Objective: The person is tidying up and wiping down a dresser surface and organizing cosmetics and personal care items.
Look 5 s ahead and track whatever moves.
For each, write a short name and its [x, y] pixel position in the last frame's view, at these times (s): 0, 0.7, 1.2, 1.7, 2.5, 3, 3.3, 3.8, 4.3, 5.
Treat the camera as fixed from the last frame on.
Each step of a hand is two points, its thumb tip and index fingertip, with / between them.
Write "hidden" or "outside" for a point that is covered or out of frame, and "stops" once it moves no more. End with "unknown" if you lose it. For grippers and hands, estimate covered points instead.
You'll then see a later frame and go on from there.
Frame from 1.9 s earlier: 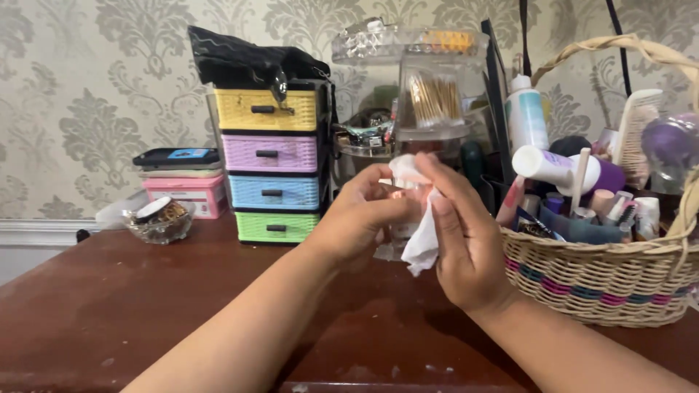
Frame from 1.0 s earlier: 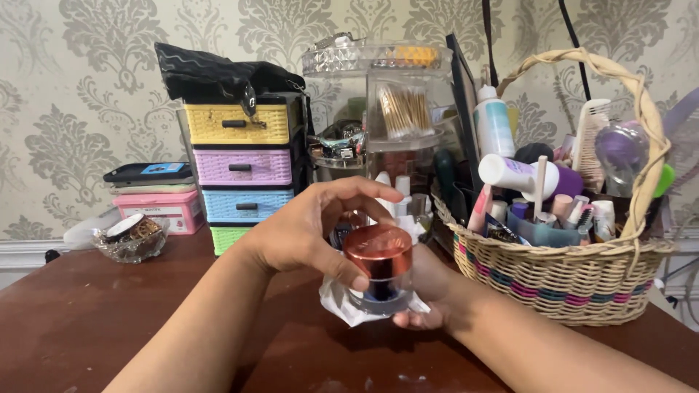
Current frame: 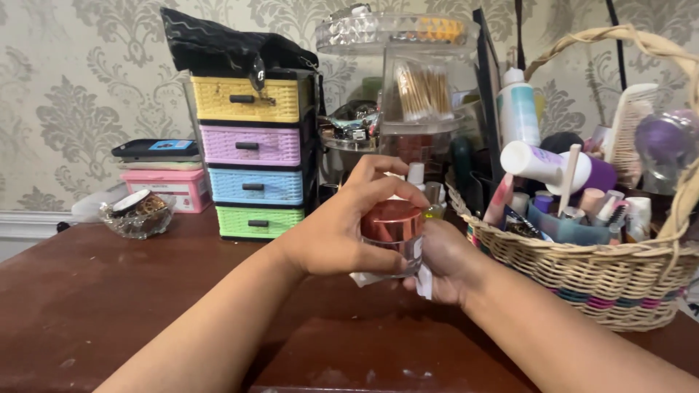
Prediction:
glass jar with rose-gold lid: [392, 237] [392, 220] [381, 209] [359, 189] [403, 230] [388, 227] [383, 234] [385, 226] [366, 215] [362, 213]
white wipe: [421, 278] [421, 251] [410, 194] [375, 176] [407, 186] [391, 187] [387, 187] [395, 185] [392, 222] [409, 150]
left hand: [398, 268]/[420, 204] [404, 273]/[418, 181] [402, 258]/[381, 181] [357, 161]/[370, 164] [412, 275]/[405, 194] [197, 206]/[192, 203] [198, 225]/[188, 219] [369, 208]/[368, 183] [382, 261]/[367, 192] [373, 250]/[363, 139]
right hand: [396, 215]/[373, 226] [411, 183]/[373, 196] [420, 174]/[383, 177] [397, 204]/[369, 147] [410, 204]/[379, 217] [405, 193]/[365, 205] [395, 196]/[355, 213] [397, 190]/[357, 213] [395, 194]/[359, 198] [409, 180]/[390, 166]

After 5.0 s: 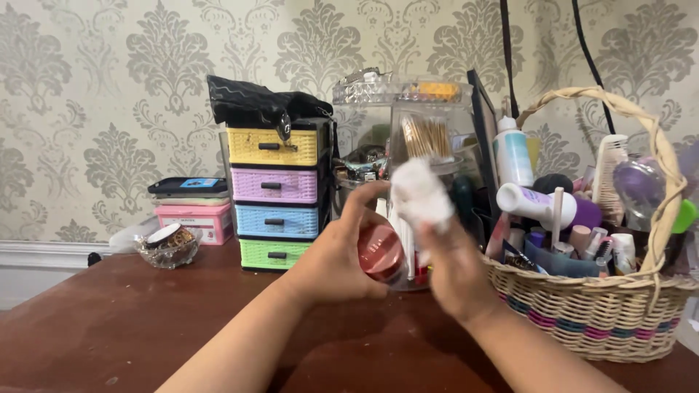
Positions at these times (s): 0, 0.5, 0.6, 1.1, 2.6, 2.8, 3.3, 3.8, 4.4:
glass jar with rose-gold lid: [380, 251] [325, 260] [312, 263] [275, 280] [249, 278] [248, 285] [253, 272] [246, 273] [246, 273]
white wipe: [422, 194] [410, 284] [404, 291] [309, 360] [299, 290] [252, 315] [313, 313] [320, 334] [298, 345]
left hand: [390, 284]/[381, 186] [338, 271]/[340, 210] [327, 278]/[330, 226] [279, 299]/[285, 264] [259, 274]/[253, 255] [263, 276]/[254, 264] [269, 276]/[254, 250] [277, 260]/[239, 230] [260, 237]/[227, 218]
right hand: [421, 221]/[404, 208] [405, 290]/[422, 297] [400, 306]/[422, 309] [342, 370]/[323, 355] [311, 297]/[294, 293] [292, 338]/[273, 332] [370, 314]/[329, 309] [373, 328]/[339, 329] [361, 333]/[320, 337]

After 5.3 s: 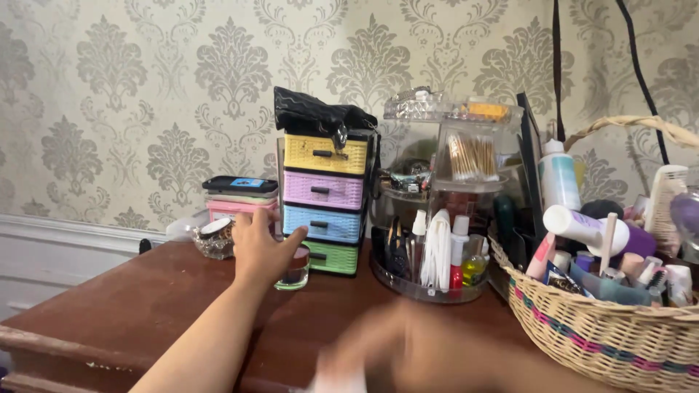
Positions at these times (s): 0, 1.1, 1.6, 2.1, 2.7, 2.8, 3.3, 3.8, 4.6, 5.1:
white wipe: [339, 380] [390, 301] stops
yellow perfume bottle with silver cap: [473, 266] [473, 266] [473, 266] [473, 266] [473, 266] [473, 266] [473, 266] [465, 260] [384, 193] [392, 221]
left hand: [305, 234]/[273, 222] [409, 245]/[405, 221] [427, 248]/[418, 231] [417, 249]/[411, 232] [424, 240]/[412, 225] [424, 242]/[413, 220] [416, 239]/[411, 218] [425, 232]/[410, 219] [402, 214]/[391, 202] [403, 236]/[399, 228]
right hand: [361, 340]/[335, 332] [452, 222]/[455, 211] [477, 237]/[454, 218] [481, 241]/[473, 220] [466, 240]/[461, 220] [466, 243]/[459, 222] [480, 240]/[460, 225] [469, 239]/[464, 222] [460, 253]/[464, 242] [453, 290]/[456, 276]

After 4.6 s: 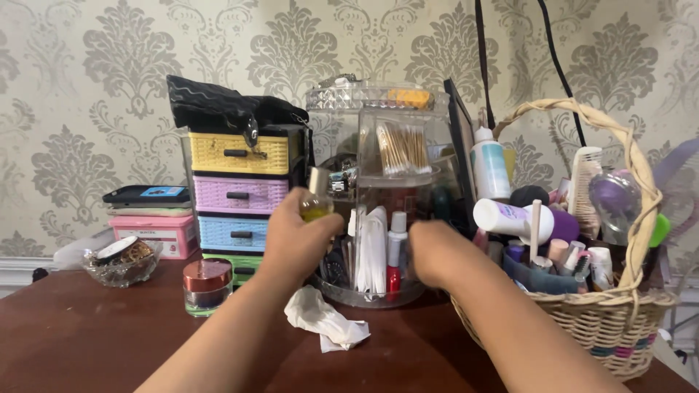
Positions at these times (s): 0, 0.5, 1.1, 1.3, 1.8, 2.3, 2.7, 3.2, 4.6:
white wipe: [325, 321] [325, 321] [325, 321] [325, 321] [325, 321] [327, 323] [374, 198] [372, 188] [376, 174]
yellow perfume bottle with silver cap: [316, 201] [329, 231] [318, 227] [314, 225] [303, 210] [360, 213] [355, 207] [368, 235] [357, 218]
left hand: [338, 223]/[326, 210] [342, 247]/[338, 237] [333, 244]/[334, 227] [327, 244]/[329, 229] [318, 230]/[310, 218] [366, 208]/[363, 194] [344, 197]/[360, 181] [356, 204]/[372, 192] [372, 217]/[373, 180]
right hand: [404, 259]/[408, 247] [400, 299]/[403, 283] [384, 307]/[396, 289] [380, 306]/[390, 300] [369, 309]/[380, 296] [352, 332]/[341, 313] [380, 211]/[386, 202] [371, 211]/[371, 174] [373, 216]/[371, 177]

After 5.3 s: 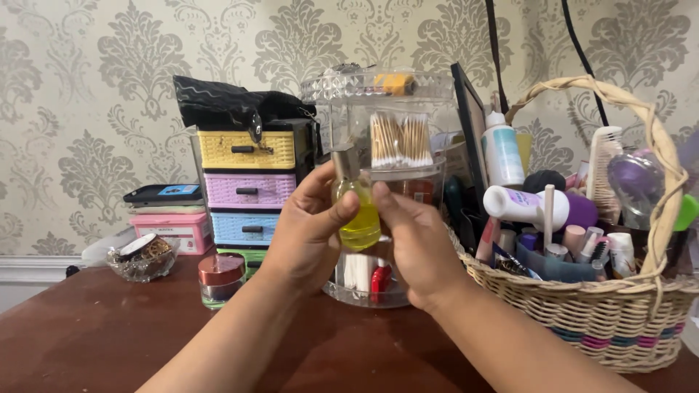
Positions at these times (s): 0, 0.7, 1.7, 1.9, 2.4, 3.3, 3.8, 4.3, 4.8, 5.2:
white wipe: [382, 213] [383, 256] [368, 219] [368, 193] [379, 196] [383, 211] [385, 208] [374, 219] [392, 252] [389, 225]
yellow perfume bottle with silver cap: [356, 207] [367, 218] [325, 194] [327, 196] [397, 262] [407, 267] stops
red nail polish with white cap: [379, 278] [379, 278] [379, 278] [379, 278] [383, 275] [388, 270] [370, 255] [360, 245] [363, 245] [365, 238]
left hand: [343, 190]/[347, 159] [394, 234]/[381, 199] [298, 168]/[328, 181] [302, 167]/[336, 183] [396, 222]/[403, 234] [383, 249]/[385, 234] [366, 211]/[367, 205] [356, 196]/[360, 188] [357, 195]/[366, 187] [357, 190]/[370, 180]
right hand: [374, 193]/[353, 180] [397, 177]/[374, 213] [377, 203]/[367, 190] [376, 211]/[369, 196] [384, 211]/[388, 200] [398, 223]/[403, 215] [386, 217]/[394, 208] [381, 236]/[375, 225] [378, 228]/[377, 222] [370, 227]/[364, 214]

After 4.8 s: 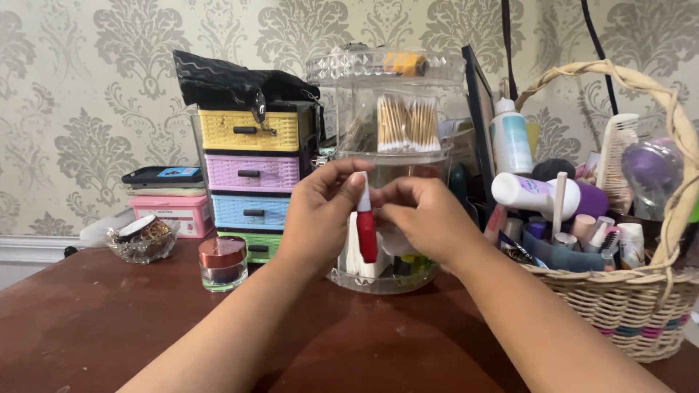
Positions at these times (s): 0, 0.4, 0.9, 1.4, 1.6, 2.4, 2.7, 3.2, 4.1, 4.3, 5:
white wipe: [393, 238] [391, 210] [402, 204] [416, 217] [418, 218] [414, 205] [420, 213] [390, 232] [400, 195] [405, 196] [400, 190]
red nail polish with white cap: [366, 227] [368, 220] [375, 199] [378, 205] [380, 207] [377, 212] [375, 205] [359, 197] [360, 187] [368, 193] [375, 217]
left hand: [361, 178]/[369, 170] [360, 173]/[374, 163] [392, 204]/[395, 189] [386, 221]/[391, 193] [385, 230]/[392, 196] [389, 210]/[395, 196] [383, 200]/[389, 183] [376, 187]/[373, 172] [360, 179]/[356, 169] [354, 173]/[368, 165] [359, 185]/[383, 194]
right hand: [380, 212]/[379, 206] [373, 211]/[367, 198] [389, 199]/[390, 194] [390, 205]/[398, 188] [391, 207]/[399, 190] [397, 202]/[402, 186] [394, 193]/[403, 187] [391, 187]/[376, 190] [371, 214]/[358, 179] [376, 210]/[373, 191] [375, 205]/[377, 194]

